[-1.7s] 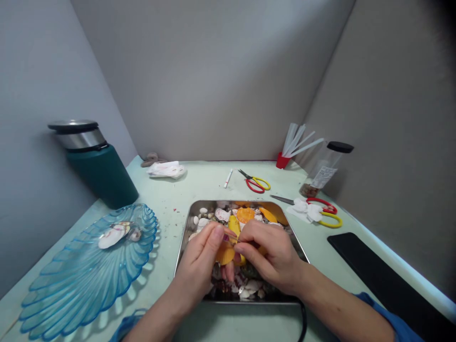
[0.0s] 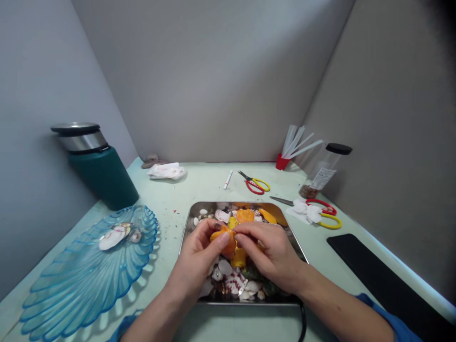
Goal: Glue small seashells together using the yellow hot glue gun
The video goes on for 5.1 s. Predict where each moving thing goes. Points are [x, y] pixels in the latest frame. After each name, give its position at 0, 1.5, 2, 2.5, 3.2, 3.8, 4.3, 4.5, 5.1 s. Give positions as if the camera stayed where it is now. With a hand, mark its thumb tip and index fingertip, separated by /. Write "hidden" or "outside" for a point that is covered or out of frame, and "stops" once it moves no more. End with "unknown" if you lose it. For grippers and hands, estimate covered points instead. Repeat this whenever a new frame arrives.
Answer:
orange scallop shell: [224, 241] [225, 241] [229, 238] [233, 237] [235, 236] [236, 235] [231, 231] [230, 231] [233, 247]
left hand: [230, 233]/[224, 231] [234, 239]/[230, 238] [232, 240]/[232, 228] [227, 234]/[230, 237] [228, 235]/[230, 231] [233, 233]/[230, 219] [228, 232]/[230, 210] [229, 236]/[233, 213] [230, 241]/[244, 233]
right hand: [240, 238]/[233, 238] [241, 237]/[241, 246] [240, 233]/[241, 245] [236, 242]/[241, 242] [237, 240]/[242, 245] [240, 242]/[237, 241] [240, 243]/[228, 236] [240, 245]/[228, 236] [244, 235]/[234, 227]

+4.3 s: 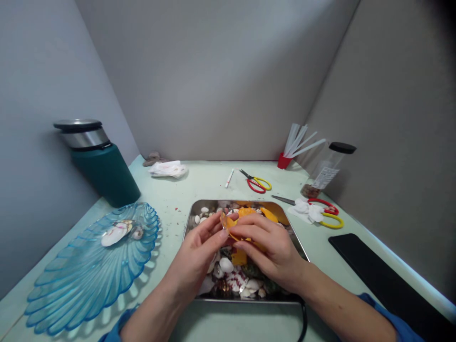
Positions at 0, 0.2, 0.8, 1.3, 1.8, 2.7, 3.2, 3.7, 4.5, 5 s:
orange scallop shell: [232, 229] [232, 229] [234, 245] [236, 242] [235, 243] [102, 235] [101, 242] [100, 251] stops
left hand: [230, 230]/[232, 208] [231, 234]/[234, 211] [231, 239]/[246, 231] [239, 242]/[256, 240] [238, 244]/[255, 234] [95, 228]/[105, 222] [120, 224]/[122, 213] [210, 245]/[212, 237] [218, 237]/[221, 234] [213, 227]/[213, 232]
right hand: [242, 241]/[230, 234] [241, 243]/[230, 234] [246, 234]/[236, 225] [247, 233]/[238, 231] [247, 233]/[239, 230] [253, 231]/[245, 235] [254, 228]/[247, 236] [264, 219]/[260, 233] [262, 219]/[256, 235] [261, 220]/[255, 236]

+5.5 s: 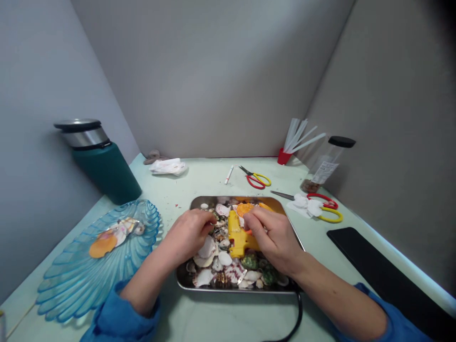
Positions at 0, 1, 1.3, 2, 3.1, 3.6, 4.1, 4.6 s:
white scallop shell with yellow marks: [204, 255] [204, 255] [204, 251] [210, 228] [229, 225] [207, 208] [212, 211] [216, 216]
yellow hot glue gun: [238, 237] [238, 237] [238, 237] [238, 237] [238, 237] [238, 237] [267, 204] [249, 213]
left hand: [212, 224]/[216, 227] [212, 239]/[209, 240] [220, 232]/[204, 236] [212, 208]/[198, 222] [230, 228]/[235, 225] [204, 201]/[204, 205] [212, 207]/[210, 210] [217, 208]/[215, 214]
right hand: [247, 215]/[250, 232] [250, 251]/[258, 239] [252, 251]/[254, 238] [240, 235]/[249, 234] [240, 226]/[240, 231] [253, 245]/[251, 237] [254, 220]/[249, 210] [242, 226]/[241, 224]

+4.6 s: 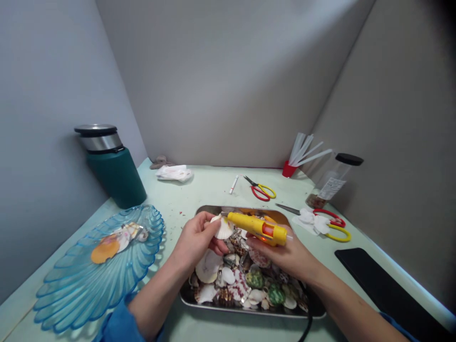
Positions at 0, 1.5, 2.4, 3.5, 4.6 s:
yellow hot glue gun: [257, 227] [260, 226] [265, 220] [265, 223] [261, 227]
right hand: [250, 240]/[248, 238] [251, 237]/[248, 229] [254, 232]/[250, 222] [254, 236]/[249, 225] [252, 236]/[251, 233]

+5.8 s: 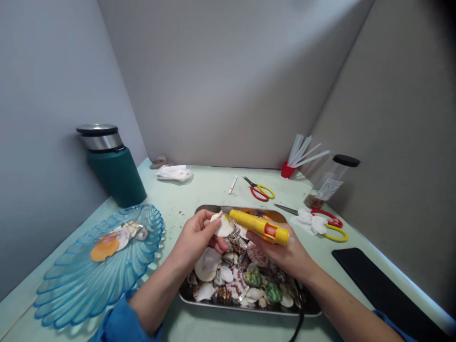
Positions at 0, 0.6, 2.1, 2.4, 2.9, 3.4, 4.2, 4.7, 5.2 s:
white scallop shell with yellow marks: [224, 224] [222, 225] [218, 220] [220, 222] [217, 220] [217, 219] [220, 223] [217, 218] [220, 221]
left hand: [225, 218]/[221, 223] [226, 218]/[221, 222] [218, 215]/[217, 219] [220, 216]/[217, 220] [218, 215]/[217, 218] [218, 214]/[217, 218] [222, 215]/[219, 221] [214, 211]/[218, 218] [219, 213]/[219, 220]
right hand: [250, 235]/[247, 235] [249, 237]/[246, 237] [251, 235]/[248, 227] stops

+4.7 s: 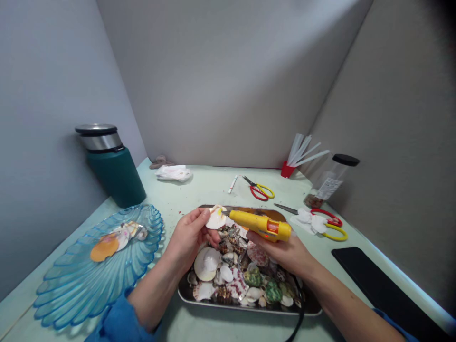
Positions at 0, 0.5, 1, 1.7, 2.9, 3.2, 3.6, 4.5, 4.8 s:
white scallop shell with yellow marks: [216, 218] [219, 220] [219, 223] [203, 210] [201, 211] [221, 225] [228, 229] [223, 228] [224, 227]
yellow hot glue gun: [260, 224] [261, 223] [257, 226] [250, 234] [242, 249] stops
tiny seashell: hidden hidden hidden hidden hidden [236, 214] [238, 220] [232, 231] [231, 233]
left hand: [213, 211]/[217, 217] [218, 213]/[219, 220] [221, 216]/[218, 219] [205, 207]/[202, 207] [203, 207]/[200, 208] [227, 221]/[223, 218] [234, 226]/[232, 225] [223, 215]/[225, 223] [223, 216]/[225, 223]
right hand: [251, 236]/[246, 225] [251, 234]/[247, 225] [249, 237]/[247, 231] [250, 242]/[249, 238] [229, 223]/[229, 225] [242, 216]/[240, 221] [241, 222]/[240, 223] [234, 229]/[242, 240] [234, 233]/[244, 243]

